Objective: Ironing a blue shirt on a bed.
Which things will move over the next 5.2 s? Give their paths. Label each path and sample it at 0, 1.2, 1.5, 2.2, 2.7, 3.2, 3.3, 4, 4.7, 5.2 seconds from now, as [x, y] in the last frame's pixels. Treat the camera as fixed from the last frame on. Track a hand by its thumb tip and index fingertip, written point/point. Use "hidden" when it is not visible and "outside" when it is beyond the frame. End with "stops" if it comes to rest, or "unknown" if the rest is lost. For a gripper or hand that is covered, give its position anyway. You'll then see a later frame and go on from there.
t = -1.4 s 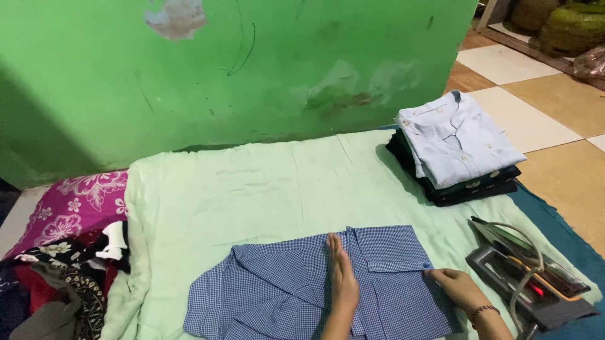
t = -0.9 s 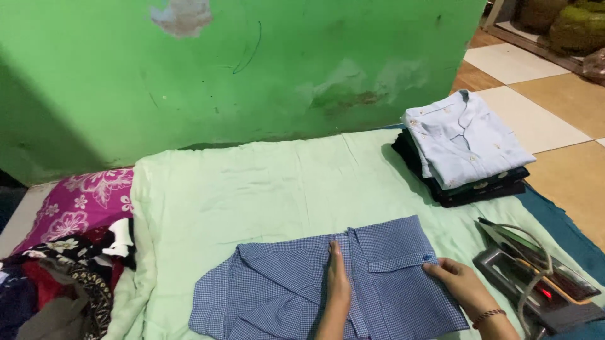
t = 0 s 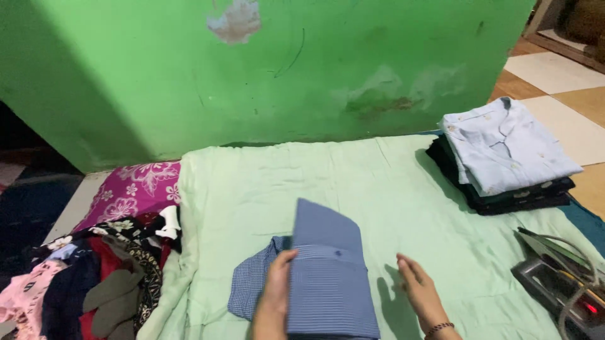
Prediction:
blue checked shirt: [317, 279] [328, 283] [357, 285] stops
corded electric iron: [565, 283] [565, 283] [565, 283] [565, 283] [565, 283] [565, 283] [565, 283] [565, 283] [550, 279] [434, 300]
left hand: [294, 251]/[312, 253] [281, 271]/[282, 277] [311, 276]/[313, 280] [355, 276]/[338, 255] [343, 277]/[321, 258] [332, 279]/[310, 262] [330, 281]/[309, 264] [308, 303]/[289, 287] [306, 279]/[300, 285] [303, 282]/[297, 285]
right hand: [400, 261]/[395, 257] [372, 262]/[383, 263] [403, 267]/[412, 260] [350, 278]/[349, 250] [366, 281]/[374, 244] [376, 258]/[389, 238] [379, 265]/[395, 241] [503, 291]/[512, 271] [509, 273]/[544, 280] [398, 290]/[417, 280]

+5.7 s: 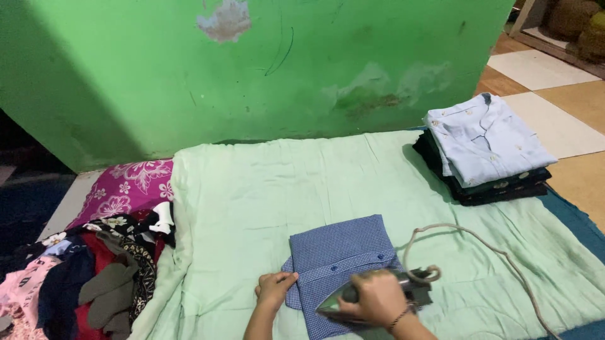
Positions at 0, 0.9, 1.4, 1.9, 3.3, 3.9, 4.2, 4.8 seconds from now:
corded electric iron: [374, 297] [396, 294] [412, 289] [359, 296] [434, 246] [353, 232] [326, 242] [366, 227]
right hand: [339, 300]/[355, 285] [360, 300]/[375, 283] [379, 278]/[396, 273] [318, 294]/[336, 284] [407, 226]/[425, 225] [325, 236]/[339, 228] [295, 248]/[309, 236] [333, 229]/[348, 219]

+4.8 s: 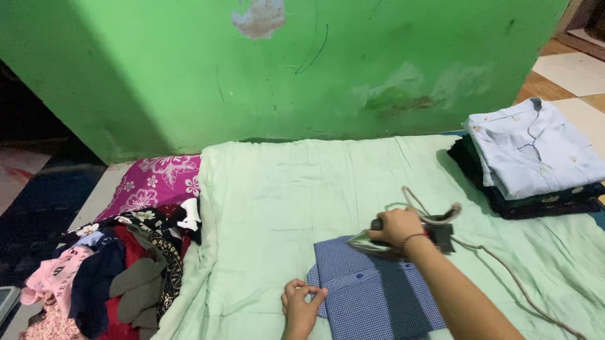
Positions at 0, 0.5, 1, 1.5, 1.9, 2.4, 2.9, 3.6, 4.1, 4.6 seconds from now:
blue checked shirt: [376, 285] [376, 285] [376, 285] [376, 285] [376, 285] [376, 285] [376, 285] [376, 285] [382, 280] [374, 262]
corded electric iron: [401, 237] [430, 241] [366, 244] [366, 243] [411, 239] [464, 258] [590, 282] [577, 300] stops
left hand: [327, 291]/[319, 295] [328, 291]/[321, 296] [327, 292]/[320, 295] [327, 292]/[320, 297] [325, 291]/[319, 296] [325, 292]/[319, 297] [325, 293]/[319, 297] [332, 287]/[309, 272] [375, 273]/[348, 275] [319, 250]/[347, 250]
right hand: [364, 236]/[381, 227] [397, 230]/[412, 222] [333, 242]/[349, 234] [331, 243]/[347, 236] [375, 230]/[391, 224] [430, 221]/[459, 233] [528, 251]/[552, 264] [463, 279]/[470, 274] [413, 262]/[424, 270] [381, 258]/[387, 234]

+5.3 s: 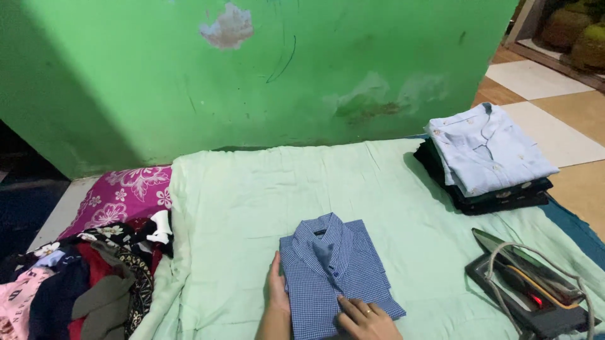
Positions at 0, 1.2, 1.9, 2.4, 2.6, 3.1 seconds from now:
left hand: [276, 252]/[300, 258] [286, 261]/[279, 259] [309, 265]/[294, 246] [317, 284]/[296, 266] [309, 299]/[287, 280] [301, 331]/[277, 315]
right hand: [346, 322]/[346, 314] [325, 263]/[322, 264] [319, 261]/[319, 240] [331, 276]/[342, 246] [348, 285]/[361, 255] [464, 283]/[473, 267]

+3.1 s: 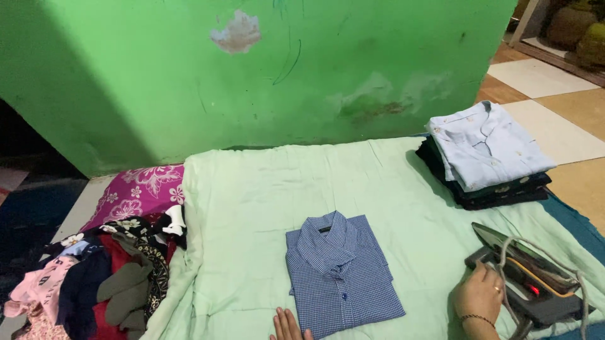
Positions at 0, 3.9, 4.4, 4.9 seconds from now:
corded electric iron: [526, 276] [349, 230] [380, 252] [425, 294]
right hand: [467, 275]/[476, 259] [317, 222]/[326, 211] [350, 235]/[364, 227] [395, 282]/[407, 272]

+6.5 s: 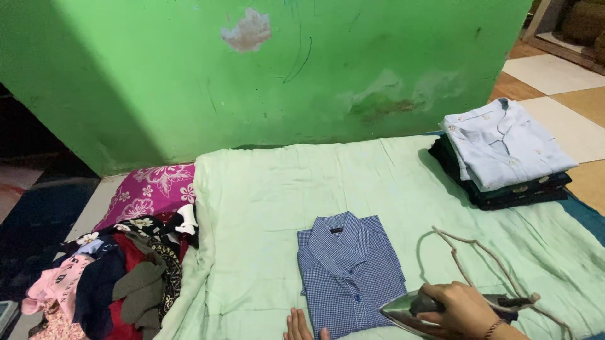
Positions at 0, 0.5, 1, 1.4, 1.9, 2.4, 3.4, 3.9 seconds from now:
corded electric iron: [446, 314] [391, 315] [357, 292] [369, 316] [414, 319] [525, 274] [567, 283] [567, 283]
left hand: [323, 317]/[297, 307] [257, 307]/[287, 310] [239, 314]/[280, 310] [241, 312]/[281, 311] [240, 312]/[280, 311] [244, 310]/[281, 309] [310, 275]/[296, 277] [311, 271]/[303, 277]
right hand: [422, 317]/[425, 296] [369, 331]/[370, 307] [326, 287]/[341, 275] [338, 324]/[349, 306] [392, 333]/[389, 306] [502, 244]/[527, 246] [492, 272]/[496, 266] [392, 255]/[401, 254]

